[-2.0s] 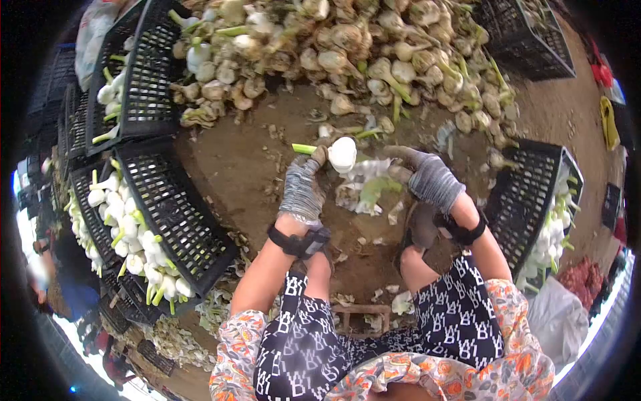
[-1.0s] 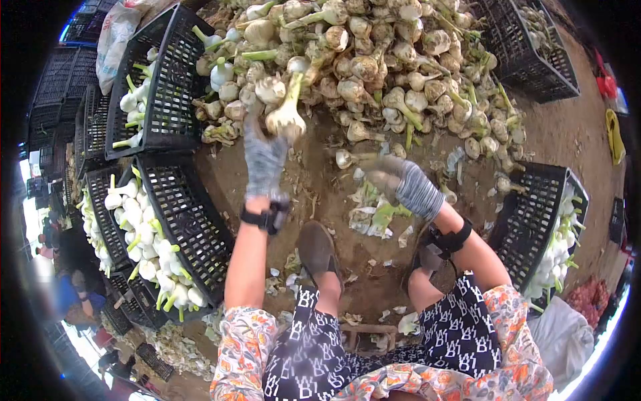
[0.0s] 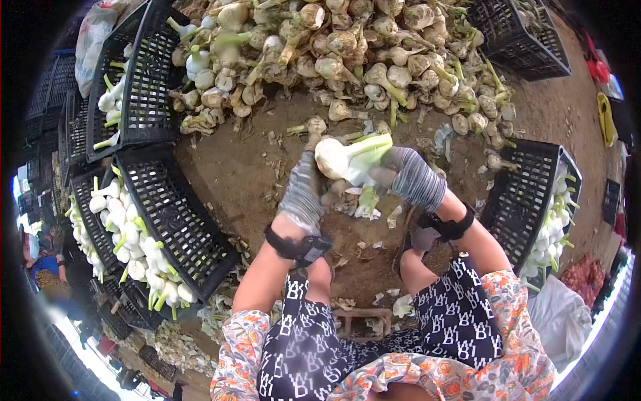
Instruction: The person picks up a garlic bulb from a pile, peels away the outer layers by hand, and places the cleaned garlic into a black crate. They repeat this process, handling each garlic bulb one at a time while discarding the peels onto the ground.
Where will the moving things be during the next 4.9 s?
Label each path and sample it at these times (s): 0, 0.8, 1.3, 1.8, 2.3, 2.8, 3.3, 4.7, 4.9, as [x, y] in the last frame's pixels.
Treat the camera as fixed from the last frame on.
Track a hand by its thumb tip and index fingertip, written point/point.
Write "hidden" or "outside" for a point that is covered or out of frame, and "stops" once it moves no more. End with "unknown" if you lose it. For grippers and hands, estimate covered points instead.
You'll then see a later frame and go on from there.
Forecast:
large garlic bulb with green stem: [335, 158] [350, 174] [327, 147] [337, 157] [342, 158] [336, 172] [320, 175] hidden hidden
small garlic bulb with green stem: [317, 126] [317, 126] [317, 126] [317, 126] [317, 126] [317, 126] [317, 126] [362, 159] [366, 162]
left hand: [309, 137]/[339, 142] [358, 188]/[361, 171] [304, 148]/[315, 141] [316, 159]/[322, 157] [328, 164]/[325, 160] [312, 168]/[329, 161] [293, 171]/[305, 167] [375, 179]/[355, 139] [382, 185]/[360, 142]
right hand: [373, 173]/[367, 160] [397, 134]/[388, 144] [396, 186]/[392, 162] [379, 144]/[378, 135] [371, 162]/[368, 147] [356, 169]/[350, 150] [338, 231]/[333, 221] [384, 145]/[378, 140] [382, 153]/[377, 142]

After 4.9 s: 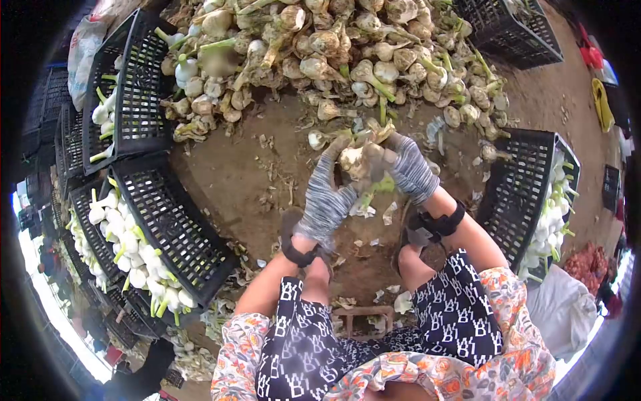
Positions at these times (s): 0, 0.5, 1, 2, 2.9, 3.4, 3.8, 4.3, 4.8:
small garlic bulb with green stem: [354, 160] [355, 162] [355, 160] [356, 162] [364, 174] [343, 147] [352, 159] [362, 170] [363, 172]
left hand: [370, 183]/[346, 141] [368, 182]/[347, 141] [363, 174]/[351, 144] [355, 168]/[351, 143] [351, 174]/[352, 153] [325, 150]/[336, 144] [338, 161]/[340, 158] [351, 162]/[349, 160] [352, 171]/[347, 166]
right hand: [368, 150]/[364, 140] [372, 151]/[368, 145] [370, 151]/[368, 146] [378, 169]/[372, 154] [391, 142]/[380, 145] [402, 179]/[396, 142] [395, 148]/[394, 139] [380, 166]/[378, 160] [387, 175]/[391, 161]

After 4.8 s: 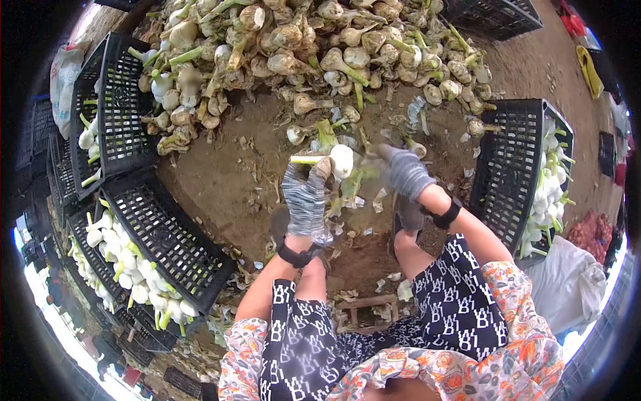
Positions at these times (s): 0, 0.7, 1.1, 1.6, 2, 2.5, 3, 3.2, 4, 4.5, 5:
garlic bulb with long green stem: [295, 133] [314, 141] [327, 146] [341, 156] [329, 159] [349, 162] [348, 166] [340, 157] [350, 161] [345, 169] [338, 155]
left hand: [327, 161]/[322, 157] [297, 148]/[293, 121] [335, 159]/[320, 131] [353, 174]/[332, 140] [314, 142]/[338, 153] [351, 161]/[339, 144] [344, 169]/[342, 149] [329, 165]/[326, 145] [340, 167]/[335, 153] [327, 165]/[335, 154] [317, 153]/[320, 148]
right hand: [369, 161]/[371, 146] [528, 135]/[507, 113] [357, 148]/[358, 134] [360, 153]/[363, 146] [357, 173]/[350, 158] [369, 168]/[356, 153] [384, 141]/[374, 134] [374, 183]/[372, 162] [358, 163]/[360, 147] [387, 196]/[379, 187] [362, 160]/[355, 148]

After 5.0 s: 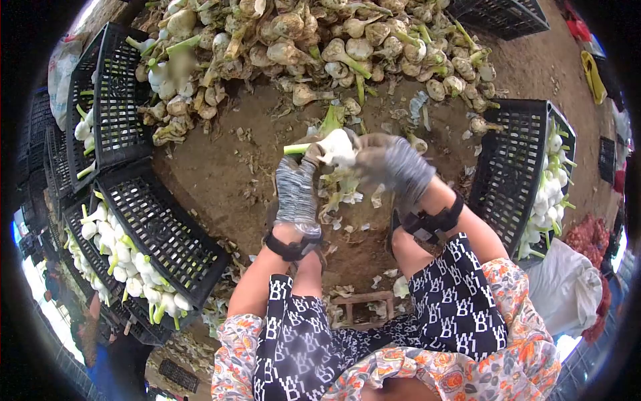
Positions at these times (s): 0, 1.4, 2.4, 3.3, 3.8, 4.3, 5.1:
garlic bulb with long green stem: [338, 148] [372, 149] [594, 200] hidden hidden hidden hidden
garlic bulb with thick stem: [302, 95] [302, 95] hidden [359, 146] [360, 149] [356, 155] [352, 152]
left hand: [315, 145]/[318, 140] [354, 144]/[364, 141] [289, 114]/[288, 94] [375, 171]/[359, 122] [371, 173]/[359, 127] [339, 145]/[360, 134] [328, 135]/[354, 134]
right hand: [362, 154]/[355, 141] [409, 160]/[420, 125] [563, 187]/[546, 146] [379, 140]/[375, 137] [382, 137]/[374, 130] [386, 155]/[378, 135] [373, 155]/[369, 131]

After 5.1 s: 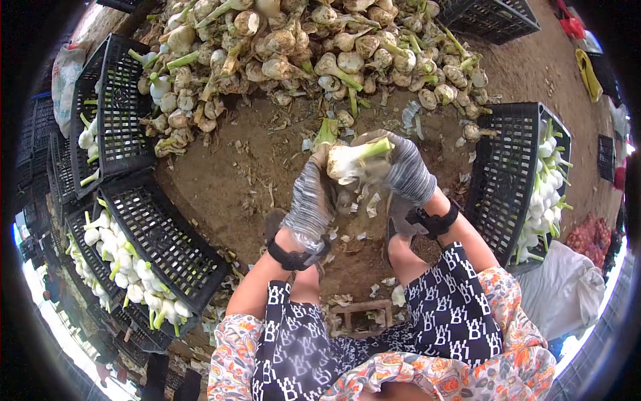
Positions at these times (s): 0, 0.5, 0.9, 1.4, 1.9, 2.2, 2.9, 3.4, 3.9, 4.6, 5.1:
garlic bulb with thick stem: [344, 162] [342, 161] [334, 156] [330, 158] [338, 158] [337, 160] [318, 146] [329, 155] [489, 165] hidden hidden
small garlic bulb with long stem: [345, 118] [345, 118] [345, 118] [345, 118] [345, 118] [345, 118] [345, 118] [345, 118] [345, 118] [351, 136] [362, 154]
left hand: [318, 147]/[344, 145] [319, 145]/[347, 147] [349, 167]/[318, 130] [326, 147]/[330, 137] [330, 151]/[320, 133] [333, 160]/[325, 145] [296, 149]/[311, 143] [309, 155]/[321, 149] [360, 167]/[355, 144] [352, 130]/[347, 121] [373, 170]/[358, 138]
right hand: [360, 165]/[357, 142] [360, 161]/[358, 148] [359, 156]/[353, 148] [358, 165]/[348, 150] [368, 160]/[354, 144] [379, 145]/[360, 138] [377, 168]/[377, 147] [391, 163]/[375, 139] [500, 179]/[478, 157] [378, 151]/[377, 131] [382, 147]/[376, 142]

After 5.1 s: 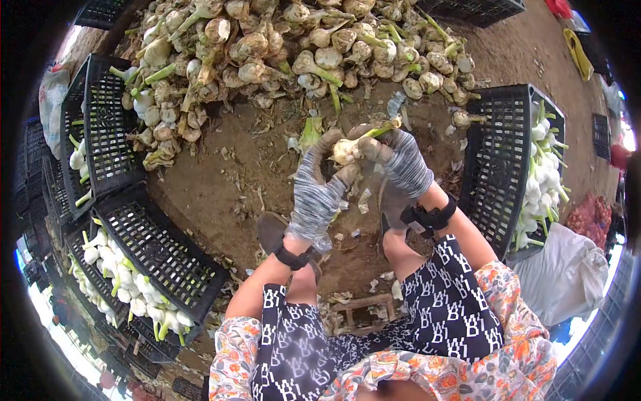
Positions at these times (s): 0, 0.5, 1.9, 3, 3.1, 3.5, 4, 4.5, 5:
small garlic bulb with long stem: [347, 151] [344, 166] [334, 161] hidden hidden hidden hidden hidden hidden
left hand: [355, 169]/[338, 136] [328, 147]/[352, 168] [312, 162]/[317, 148] [344, 179]/[333, 150] [331, 175]/[337, 152] [323, 160]/[328, 144] [326, 160]/[314, 142] [322, 150]/[327, 137] [324, 161]/[324, 149]
right hand: [364, 144]/[357, 139] [366, 165]/[361, 151] [395, 162]/[380, 162] [353, 153]/[350, 149] [356, 155]/[352, 149] [347, 158]/[344, 145] [357, 159]/[351, 152] [360, 161]/[355, 151] [378, 149]/[364, 145]

